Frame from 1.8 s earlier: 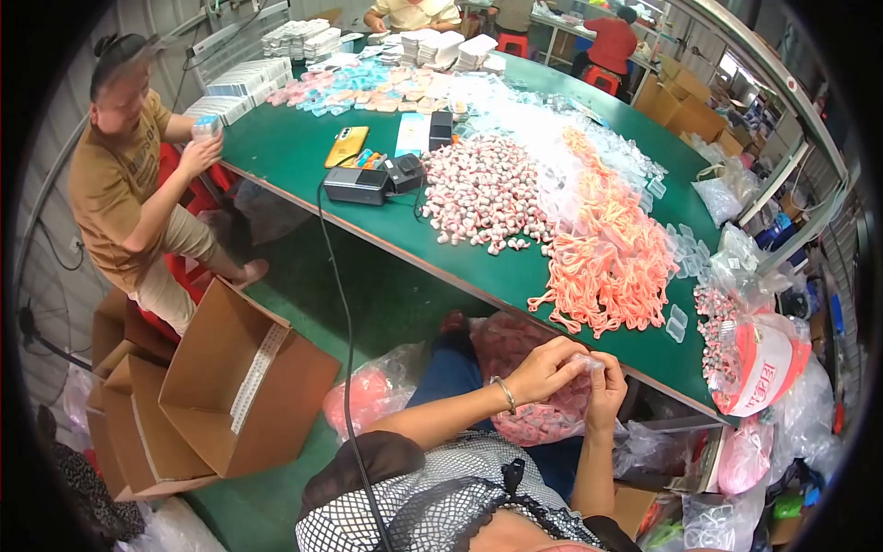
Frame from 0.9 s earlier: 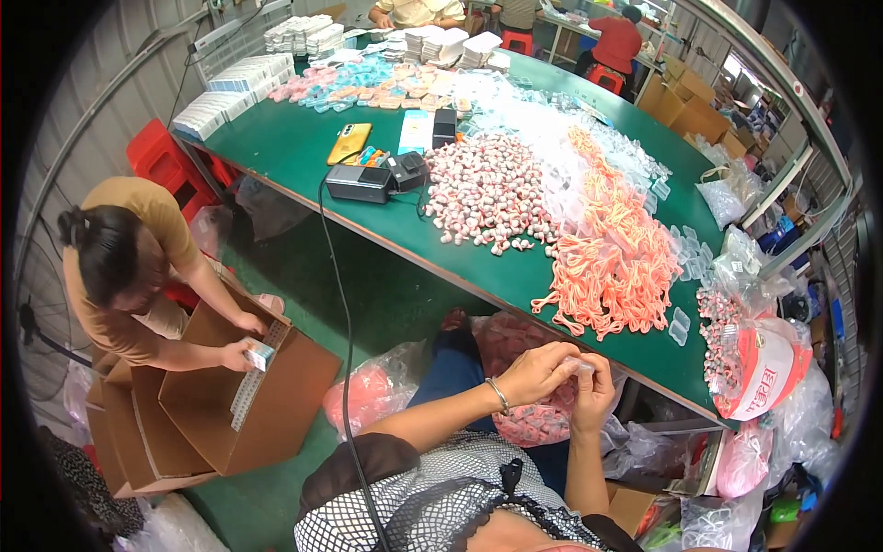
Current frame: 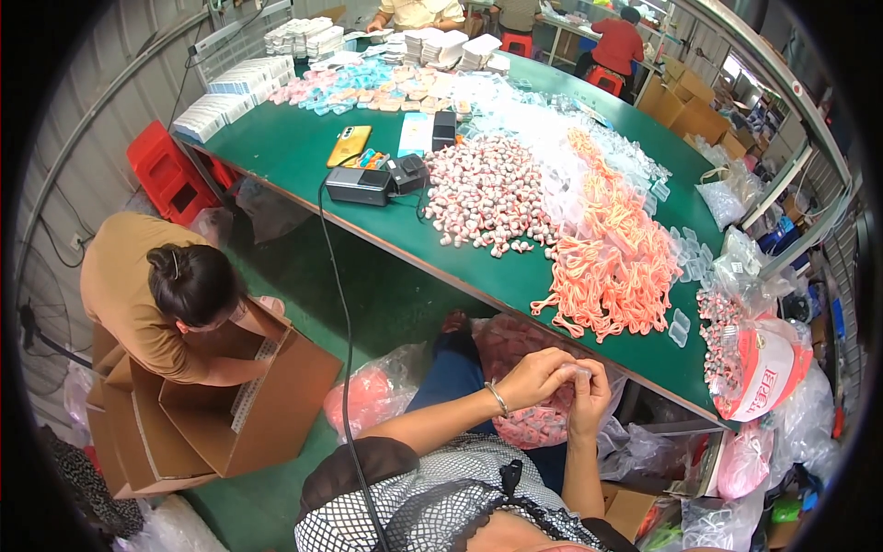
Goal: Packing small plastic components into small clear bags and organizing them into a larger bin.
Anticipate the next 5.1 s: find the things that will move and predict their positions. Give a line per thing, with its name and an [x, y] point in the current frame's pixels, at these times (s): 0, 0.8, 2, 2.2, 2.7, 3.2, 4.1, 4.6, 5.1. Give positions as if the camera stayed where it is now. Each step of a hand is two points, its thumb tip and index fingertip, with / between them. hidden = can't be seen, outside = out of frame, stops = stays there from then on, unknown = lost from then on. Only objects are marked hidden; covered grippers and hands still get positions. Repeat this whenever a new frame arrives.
clear hinged plastic case: [679, 328] [679, 328] [679, 328] [679, 328] [681, 330] [661, 345] stops
left hand: [571, 370]/[574, 362] [571, 371]/[576, 365] [508, 420]/[509, 416] [506, 422]/[507, 418] [575, 365]/[584, 358] [563, 326]/[564, 324] [571, 291]/[575, 283] [526, 242]/[523, 242] [596, 282]/[600, 275]
right hand: [577, 373]/[576, 367] [581, 375]/[578, 369] [551, 406]/[555, 407] [547, 417]/[552, 412] [674, 341]/[680, 335] [653, 358]/[658, 354] [698, 328]/[697, 325] [685, 352]/[687, 347] [685, 356]/[688, 351]

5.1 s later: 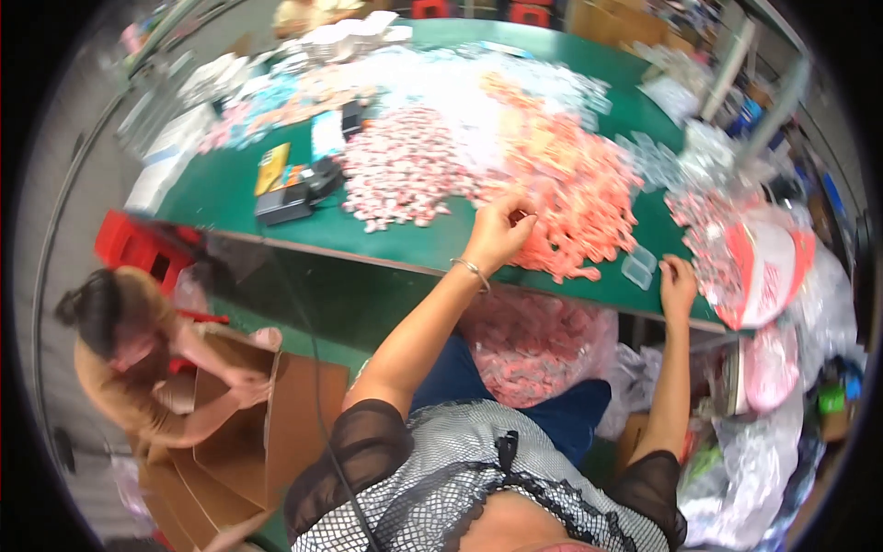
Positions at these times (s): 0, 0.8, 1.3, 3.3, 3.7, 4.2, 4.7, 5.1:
coiled orange cord: hidden hidden hidden [642, 257] [626, 275] stops
left hand: [528, 218]/[531, 210] [625, 265]/[622, 262] [631, 273]/[629, 265] [623, 284]/[628, 248] [621, 287]/[628, 247] [622, 286]/[623, 263] stops
right hand: [665, 263]/[666, 258] [633, 272]/[637, 268] [642, 272]/[645, 270] [648, 265]/[648, 259] [635, 278]/[635, 271] [640, 283]/[638, 272] [639, 293]/[639, 273] [639, 288]/[640, 262]

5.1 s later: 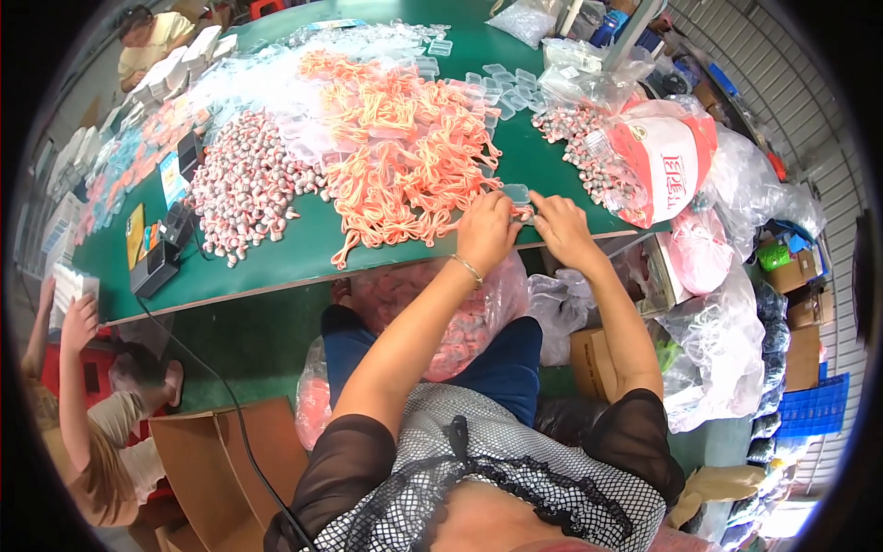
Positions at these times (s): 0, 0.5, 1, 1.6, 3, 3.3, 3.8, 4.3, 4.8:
left hand: [515, 225]/[509, 202] [517, 224]/[511, 192] [508, 225]/[508, 194] [501, 215]/[497, 200] [501, 213]/[498, 209] [503, 212]/[500, 198] [500, 214]/[498, 199] [499, 217]/[499, 199] [497, 225]/[499, 207]
right hand: [537, 222]/[532, 196] [527, 200]/[529, 186] [529, 218]/[534, 209] [527, 221]/[530, 213] stops

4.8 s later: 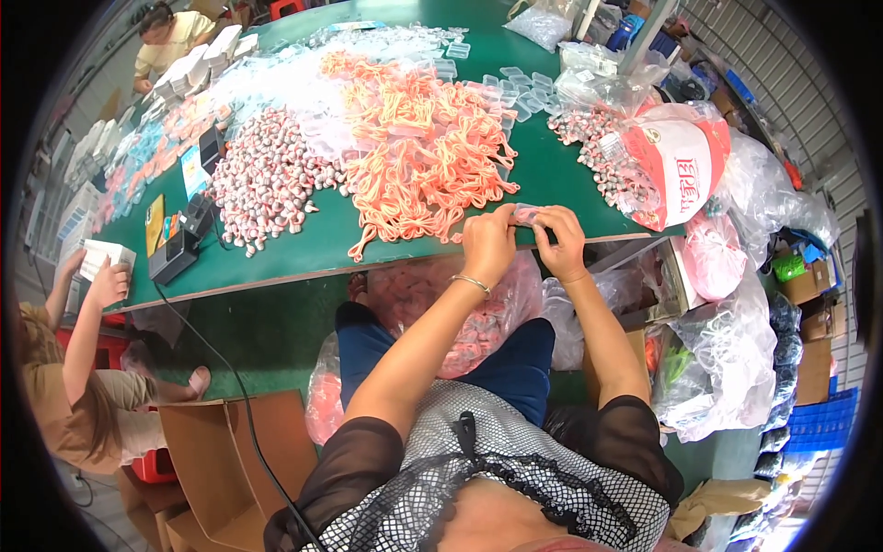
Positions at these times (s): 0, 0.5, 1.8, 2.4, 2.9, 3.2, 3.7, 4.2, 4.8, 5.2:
clear hinged plastic case: hidden hidden hidden hidden hidden [508, 173] [516, 172] [542, 203] [530, 208] [548, 207]
left hand: [509, 225]/[511, 207] [507, 223]/[513, 203] [518, 232]/[513, 222] [520, 218]/[515, 217] [513, 223]/[513, 222] [515, 225]/[513, 223] [513, 222]/[515, 214] [507, 219]/[513, 208] [506, 233]/[512, 223] [522, 235]/[522, 228]

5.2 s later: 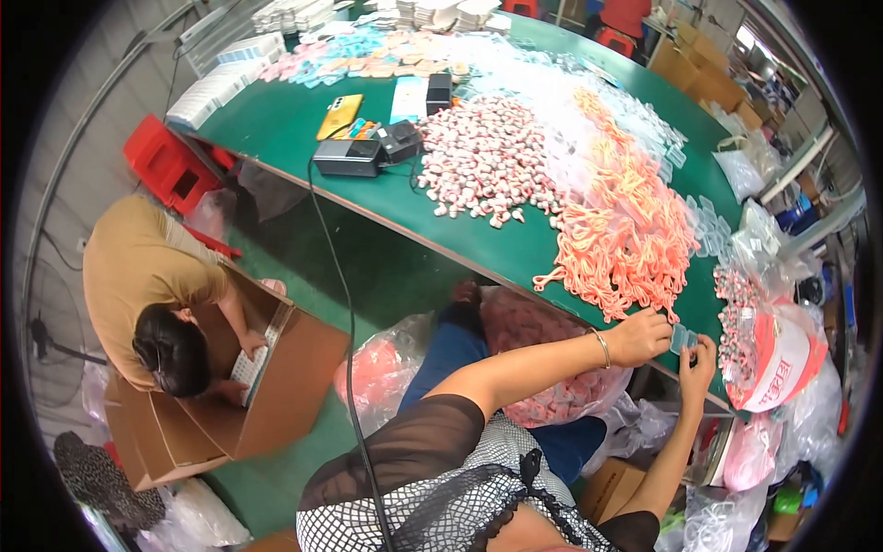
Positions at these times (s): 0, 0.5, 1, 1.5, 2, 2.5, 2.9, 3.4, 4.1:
left hand: [657, 351]/[660, 346] [513, 241]/[517, 226] [517, 222]/[516, 212] [519, 220]/[517, 213] [521, 223]/[519, 213] [515, 224]/[514, 215] [514, 224]/[526, 219] [518, 222]/[519, 216] [620, 316]/[626, 308]
right hand: [684, 352]/[691, 358] [687, 361]/[692, 367] [689, 326]/[697, 345] [704, 325]/[706, 330] [703, 327]/[705, 330] [698, 329]/[699, 335] [693, 338]/[693, 342] [682, 333]/[686, 335] [722, 280]/[725, 283]

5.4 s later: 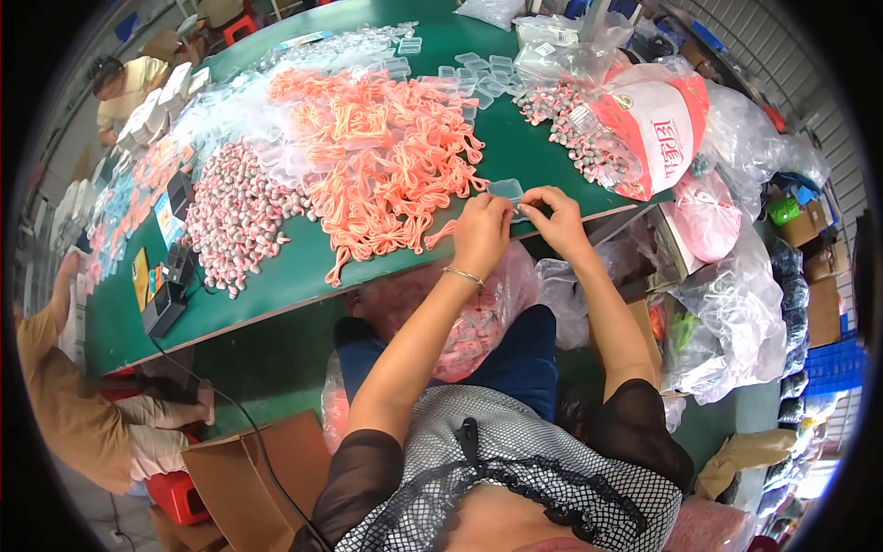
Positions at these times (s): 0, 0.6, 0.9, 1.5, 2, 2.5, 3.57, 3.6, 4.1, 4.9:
coiled orange cord: [441, 233] [441, 233] [441, 233] [444, 230] [486, 177] [499, 209] [503, 215] stops
left hand: [509, 212]/[508, 208] [515, 217]/[507, 200] [515, 224]/[504, 206] [520, 213]/[515, 197] [503, 229]/[495, 214] [504, 235]/[491, 208] stops
right hand: [523, 208]/[525, 201] [528, 211]/[522, 204] [531, 198]/[524, 187] [459, 223]/[460, 213] [500, 178]/[501, 174] [515, 211]/[516, 206] [521, 213]/[521, 208] [521, 214]/[521, 209] [513, 208]/[523, 203] [520, 205]/[517, 185]

